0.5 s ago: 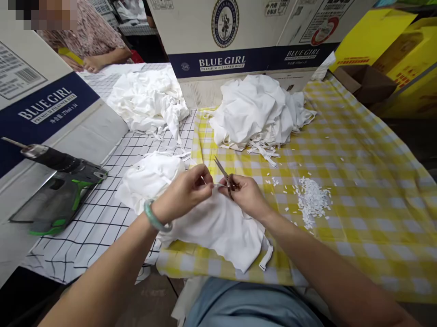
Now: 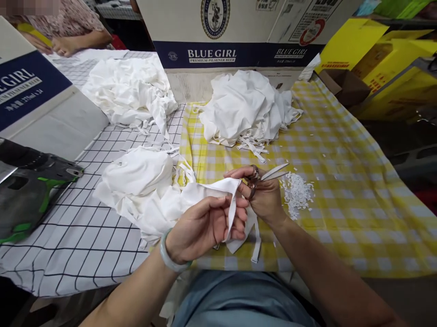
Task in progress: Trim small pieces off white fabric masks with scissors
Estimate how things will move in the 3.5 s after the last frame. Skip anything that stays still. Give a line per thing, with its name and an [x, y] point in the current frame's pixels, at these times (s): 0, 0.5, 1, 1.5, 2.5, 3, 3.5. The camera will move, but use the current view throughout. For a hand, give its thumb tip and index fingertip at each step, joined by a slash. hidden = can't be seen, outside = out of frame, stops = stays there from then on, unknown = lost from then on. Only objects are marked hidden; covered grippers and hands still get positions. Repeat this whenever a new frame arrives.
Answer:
metal scissors with dark red handles: [258, 179] [260, 182] [247, 204] [258, 214] [257, 213] [291, 218] [266, 207]
white fabric mask with straps: [213, 203] [218, 205] [227, 219] [238, 221] [241, 219] [234, 205] [209, 216]
left hand: [232, 200]/[247, 206] [238, 202]/[242, 212] [234, 191]/[241, 201] [241, 199]/[247, 213] [245, 201]/[255, 210] [288, 203]/[288, 218] unknown
right hand: [233, 181]/[232, 179] [236, 186]/[235, 184] [231, 209]/[232, 208] [246, 233]/[266, 226] [246, 228]/[268, 227] [281, 219]/[296, 232] [256, 216]/[263, 210]

